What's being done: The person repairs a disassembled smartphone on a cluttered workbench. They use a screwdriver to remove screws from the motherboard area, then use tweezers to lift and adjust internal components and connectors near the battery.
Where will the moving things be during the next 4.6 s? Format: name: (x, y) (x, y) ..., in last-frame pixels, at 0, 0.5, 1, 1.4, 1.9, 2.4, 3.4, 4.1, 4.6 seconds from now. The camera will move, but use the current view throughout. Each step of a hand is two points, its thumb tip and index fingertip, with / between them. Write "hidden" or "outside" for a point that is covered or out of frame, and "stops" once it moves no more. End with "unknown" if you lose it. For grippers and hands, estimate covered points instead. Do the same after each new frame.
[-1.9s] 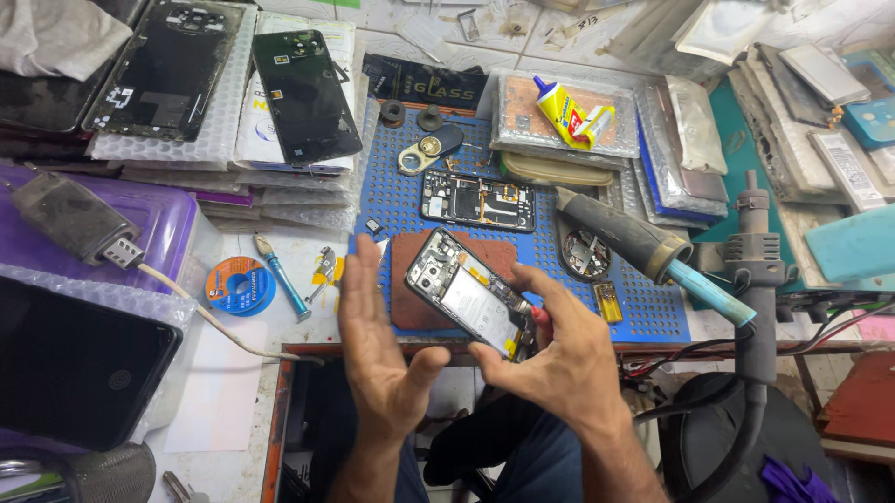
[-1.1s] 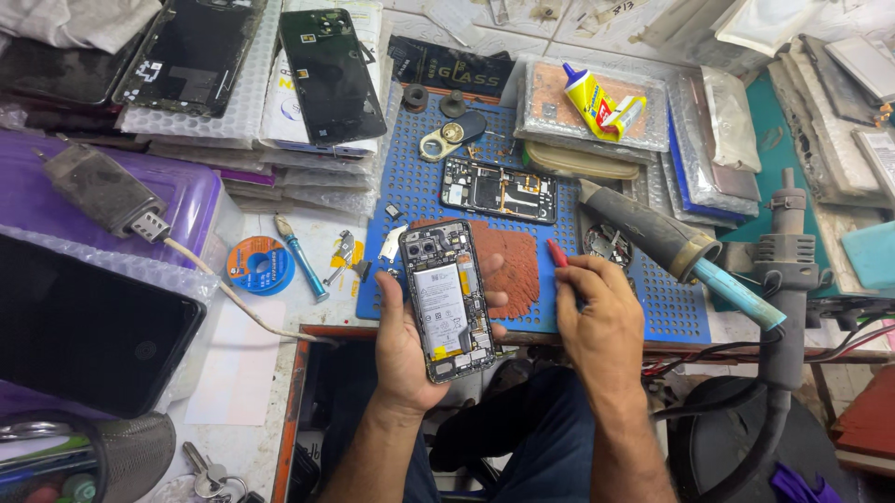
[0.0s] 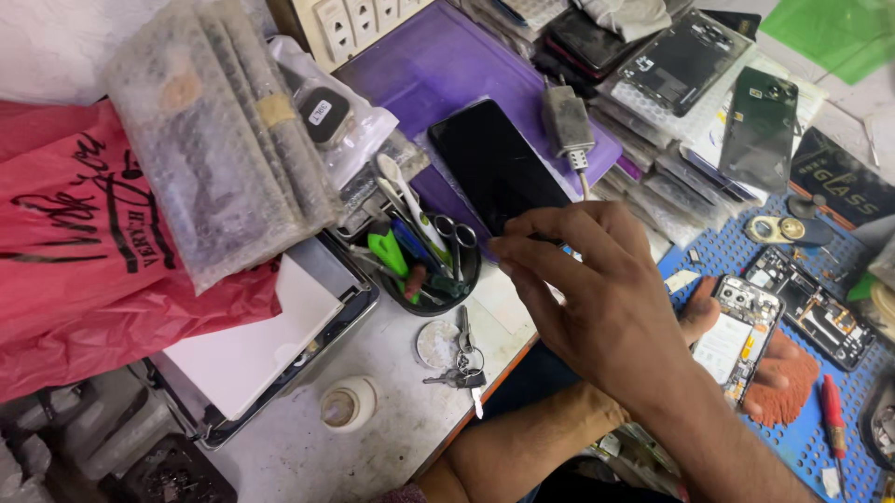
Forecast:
opened smartphone with white battery: (727, 342) (688, 310) (675, 304) (682, 295) (666, 321) (703, 327) (715, 330) stops
metal tweezers: hidden hidden hidden (356, 249) (735, 427) (775, 452) (821, 482) (779, 462) (763, 467)
left hand: (717, 311)/(778, 346) (651, 286)/(690, 304) (658, 301)/(686, 313) (664, 315)/(686, 323) (643, 275)/(691, 289) (665, 286)/(737, 290) (693, 287)/(753, 305) stops
right hand: (510, 268)/(498, 245) (357, 219)/(327, 207) (319, 244)/(335, 227) (327, 223)/(335, 205) (846, 337)/(798, 322) outside/(741, 502) (779, 460)/(813, 459) (737, 436)/(774, 441) (722, 432)/(769, 443)

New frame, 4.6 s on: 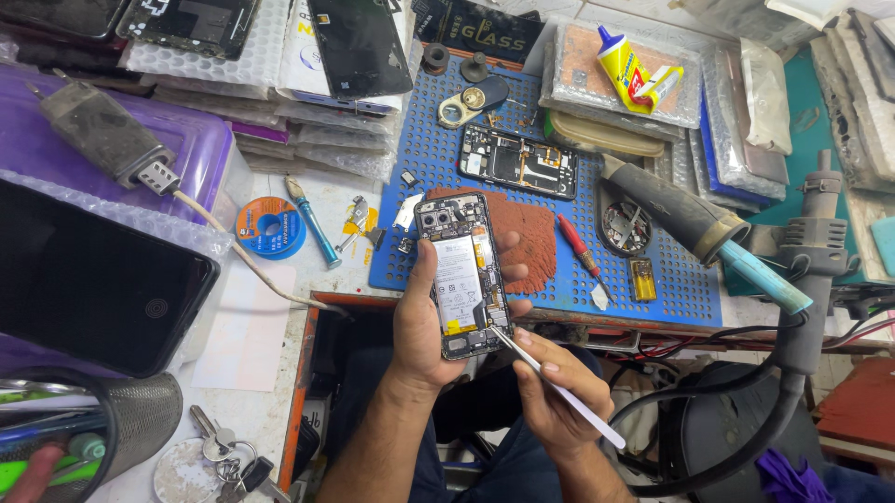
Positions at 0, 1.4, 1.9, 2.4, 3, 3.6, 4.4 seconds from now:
metal tweezers: (558, 386) (567, 372) (537, 395) (539, 396) (564, 404) (550, 405) (533, 413)
right hand: (518, 365)/(553, 361) (523, 357)/(553, 350) (499, 363)/(531, 371) (503, 359)/(526, 363) (526, 379)/(548, 371) (508, 371)/(527, 366) (498, 370)/(508, 362)

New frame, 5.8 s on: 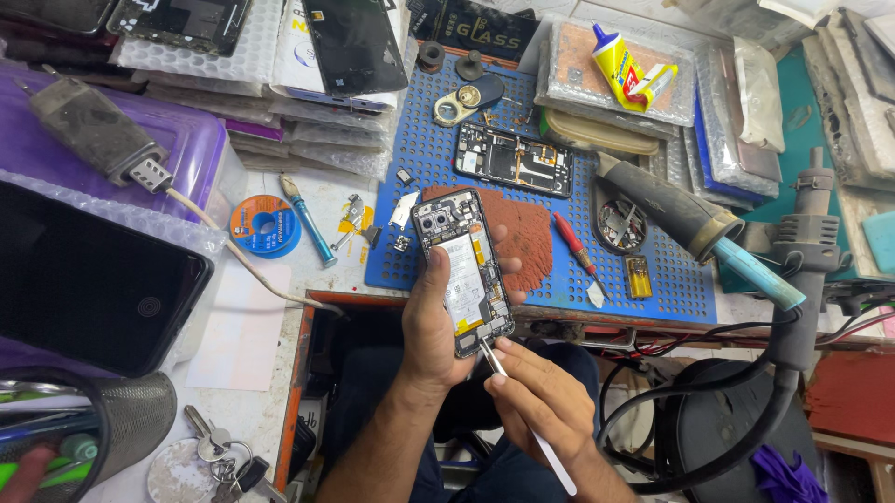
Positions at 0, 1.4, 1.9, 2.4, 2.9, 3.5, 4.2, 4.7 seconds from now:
metal tweezers: (527, 416) (533, 399) (518, 391) (534, 375) (576, 382) (558, 400) (523, 413) (521, 412)
left hand: (430, 252)/(479, 225) (386, 246)/(471, 220) (382, 250)/(464, 219) (385, 249)/(469, 221) stops
right hand: (483, 377)/(497, 368) (496, 385)/(501, 376) (482, 378)/(484, 372) (509, 380)/(514, 368) (541, 370)/(556, 360) (512, 367)/(530, 360) (491, 369)/(500, 378) (489, 369)/(499, 379)

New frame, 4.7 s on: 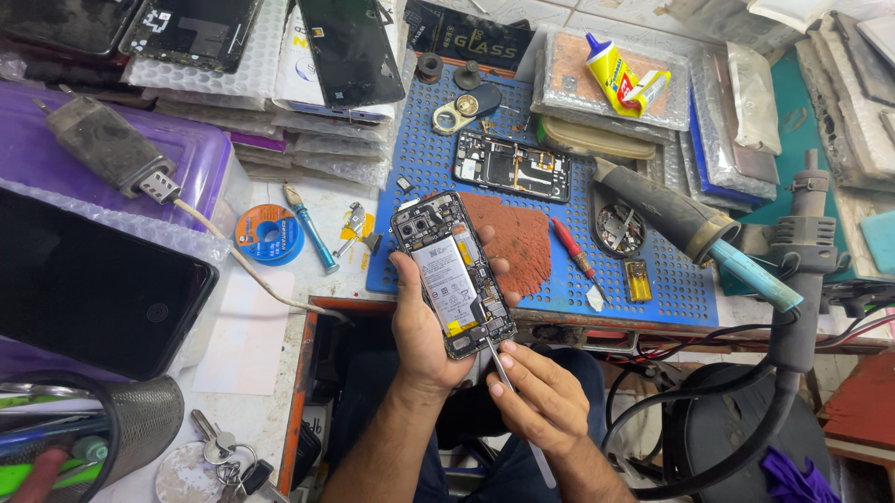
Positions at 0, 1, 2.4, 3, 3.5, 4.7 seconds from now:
opened smartphone with white battery: (452, 275) (450, 275) (442, 278) (416, 292) (420, 291) (404, 297)
metal tweezers: (520, 411) (540, 400) (539, 404) (532, 421) (535, 417) (504, 429)
left hand: (390, 258)/(461, 227) (396, 266)/(465, 225) (383, 283)/(455, 229) (356, 333)/(412, 246) (348, 313)/(417, 238) (344, 335)/(392, 255)
right hand: (488, 369)/(498, 379) (495, 372)/(508, 365) (490, 386)/(502, 373) (481, 387)/(500, 378) (491, 394)/(506, 384) (464, 389)/(481, 390)

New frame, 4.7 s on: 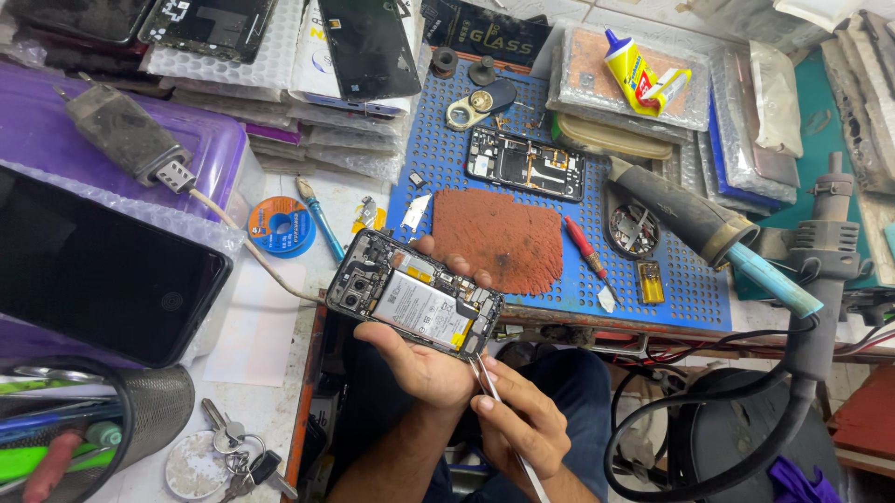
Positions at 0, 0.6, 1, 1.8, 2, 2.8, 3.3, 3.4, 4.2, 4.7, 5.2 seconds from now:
opened smartphone with white battery: (414, 296) (414, 297) (414, 298) (420, 297) (418, 295) (427, 289) (459, 324) (462, 326) (494, 342) (503, 347) (495, 345)
metal tweezers: (512, 433) (521, 430) (524, 426) (529, 429) (519, 433) (572, 388) (599, 361) (596, 353) (586, 346) (574, 362) (568, 369)
left hand: (352, 333)/(402, 253) (351, 334)/(403, 254) (352, 333)/(405, 254) (357, 333)/(412, 250) (355, 329)/(407, 252) (372, 335)/(444, 239) (502, 375)/(385, 316) (505, 372)/(387, 319) (541, 376)/(456, 383) (545, 391)/(478, 397) (495, 407)/(461, 362)
right hand: (472, 391)/(489, 392) (478, 388)/(491, 384) (480, 388)/(491, 382) (478, 387)/(490, 383) (474, 389)/(488, 390) (533, 378)/(539, 363) (562, 343)/(568, 328) (557, 339)/(564, 324) (538, 327)/(549, 313) (524, 332)/(538, 315) (542, 342)/(544, 327)

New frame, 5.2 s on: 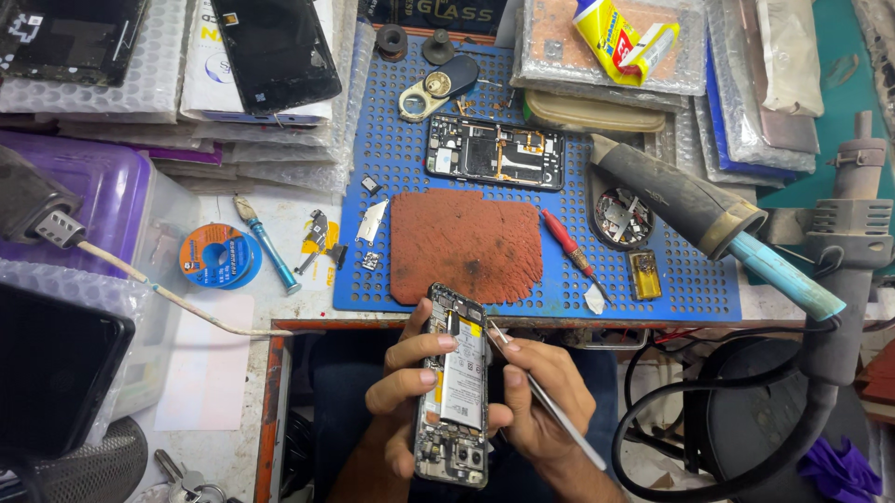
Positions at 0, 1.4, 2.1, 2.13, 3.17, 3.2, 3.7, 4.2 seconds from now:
opened smartphone with white battery: (454, 386) (463, 390) (458, 389) (458, 389) (444, 380) (439, 377) (426, 244) (449, 248)
metal tweezers: (544, 394) (556, 386) (542, 399) (543, 399) (547, 400) (558, 402) (584, 361) (571, 351)
left hand: (458, 453)/(412, 414) (518, 396)/(447, 440) (517, 392)/(436, 428) (517, 392)/(436, 427) (506, 400)/(396, 398) (502, 401)/(385, 388) (344, 241)/(438, 180) (384, 217)/(484, 191)
right hand: (515, 364)/(516, 348) (522, 363)/(528, 341) (510, 377)/(513, 353) (508, 378)/(514, 355) (523, 381)/(527, 362) (529, 384)/(532, 364) (549, 358)/(558, 346) (525, 349)/(544, 326)

